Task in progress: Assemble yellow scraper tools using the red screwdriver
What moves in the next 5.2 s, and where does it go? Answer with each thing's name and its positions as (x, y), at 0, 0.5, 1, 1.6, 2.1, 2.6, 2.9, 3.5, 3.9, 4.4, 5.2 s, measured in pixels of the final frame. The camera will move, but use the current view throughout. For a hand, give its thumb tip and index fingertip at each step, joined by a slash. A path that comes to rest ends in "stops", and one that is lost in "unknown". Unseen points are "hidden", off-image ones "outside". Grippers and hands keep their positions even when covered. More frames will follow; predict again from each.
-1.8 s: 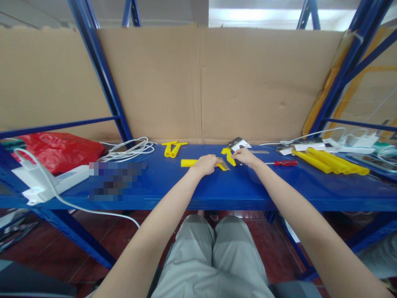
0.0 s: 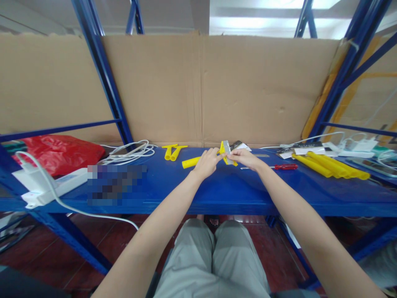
yellow clamp plate: (233, 161) (234, 163) (229, 153) (222, 156) (221, 156) (220, 156) (220, 156) (220, 156) (220, 156) (223, 155) (224, 155)
metal scraper blade: (228, 151) (227, 153) (226, 162) (225, 162) hidden hidden hidden hidden hidden hidden (227, 153)
left hand: (213, 159)/(227, 154) (214, 160)/(226, 155) (213, 161)/(223, 158) (212, 162)/(221, 159) (211, 162)/(220, 160) (212, 162)/(220, 161) (212, 162)/(219, 160) (212, 162)/(220, 155) (212, 162)/(218, 159) (215, 159)/(219, 158) (213, 162)/(224, 153)
right hand: (224, 157)/(228, 160) (223, 158)/(228, 161) (228, 154)/(228, 149) (224, 155)/(219, 155) (221, 158)/(217, 158) (221, 158)/(217, 159) (221, 158)/(218, 159) (221, 158)/(217, 160) (221, 158)/(216, 160) (225, 156)/(225, 158) (224, 162)/(229, 163)

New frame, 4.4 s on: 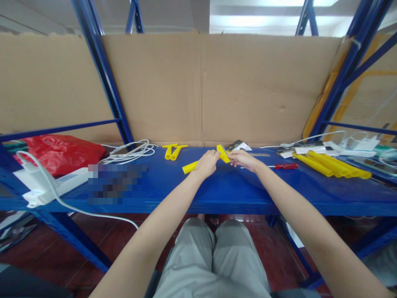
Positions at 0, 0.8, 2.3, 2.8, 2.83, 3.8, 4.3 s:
yellow clamp plate: (223, 154) (224, 154) (225, 162) (225, 162) (225, 162) (229, 166) (229, 166)
metal scraper blade: hidden (227, 152) (229, 162) (230, 163) (230, 163) (234, 168) (234, 169)
left hand: (216, 158)/(219, 158) (213, 161)/(224, 153) (221, 165)/(225, 160) (221, 165)/(226, 159) (221, 165)/(226, 158) (223, 168)/(230, 164) (224, 168)/(230, 164)
right hand: (225, 155)/(225, 157) (224, 161)/(229, 162) (249, 158)/(244, 157) (245, 160)/(241, 162) (245, 160)/(241, 162) (228, 156)/(228, 159) (228, 156)/(227, 160)

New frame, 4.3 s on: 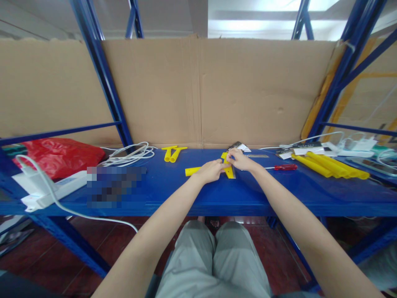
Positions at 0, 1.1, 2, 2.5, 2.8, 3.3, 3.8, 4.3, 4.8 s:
yellow scraper handle: (196, 171) (193, 169) (191, 170) (200, 162) (203, 173) (203, 177) stops
yellow clamp plate: (228, 168) (224, 159) (222, 153) (195, 135) hidden hidden hidden hidden hidden
metal scraper blade: (234, 171) (228, 158) (226, 150) (194, 130) hidden hidden hidden hidden hidden
left hand: (223, 170)/(230, 166) (219, 163)/(225, 157) (215, 160)/(220, 149) (201, 142)/(201, 143) (208, 158)/(208, 155) (213, 166)/(215, 164) stops
right hand: (228, 158)/(227, 161) (225, 161)/(224, 159) (233, 152)/(232, 154) (252, 159)/(248, 155) stops

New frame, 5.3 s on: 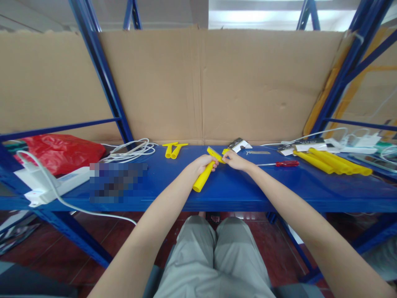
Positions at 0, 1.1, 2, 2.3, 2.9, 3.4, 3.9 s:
right hand: (223, 158)/(223, 162) (222, 156)/(223, 157) (220, 156)/(221, 153) stops

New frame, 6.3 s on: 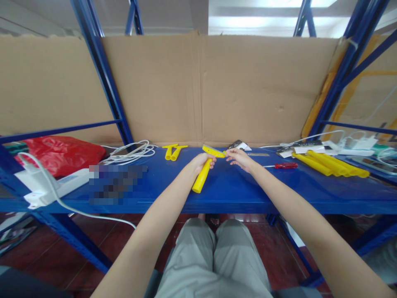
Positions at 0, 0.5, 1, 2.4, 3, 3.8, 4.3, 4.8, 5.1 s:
yellow scraper handle: (203, 175) (200, 173) (199, 172) (199, 173) (199, 173) (199, 173) (199, 173) (196, 175) (194, 175)
red screwdriver: (277, 166) (273, 166) (262, 167) (244, 158) (243, 158) (244, 158) (243, 158) (241, 157) (240, 159)
left hand: (215, 159)/(215, 156) (209, 157)/(207, 155) (205, 158)/(207, 156) (205, 159)/(207, 158) (206, 160)/(208, 159) (207, 160)/(207, 158) (207, 161)/(207, 160) (203, 162)/(205, 161) (202, 162)/(204, 162)
right hand: (224, 153)/(226, 153) (270, 156)/(271, 155) (266, 161)/(260, 161) (246, 161)/(244, 160) (246, 161)/(244, 160) (246, 161)/(244, 160) (246, 160)/(242, 159) (242, 159)/(239, 158) (239, 159)/(241, 160)

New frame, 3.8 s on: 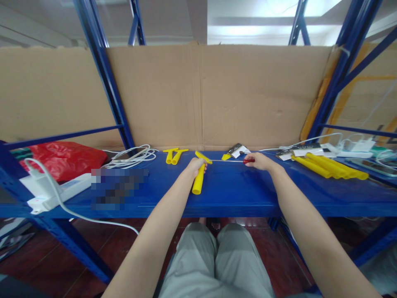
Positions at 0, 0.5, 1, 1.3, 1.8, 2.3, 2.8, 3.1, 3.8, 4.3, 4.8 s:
red screwdriver: (244, 161) (243, 161) (241, 160) (240, 162) (239, 160) (239, 154) (238, 154) (238, 154) (236, 151) (237, 154) (237, 156)
right hand: (247, 164)/(244, 163) (246, 163)/(242, 162) (242, 162)/(240, 161) (239, 162)/(242, 163) (245, 154)/(246, 155) (246, 147)/(249, 147) (246, 142)/(250, 151) (249, 139)/(248, 149) (250, 137)/(248, 145) (248, 140)/(249, 149) (250, 142)/(254, 152)

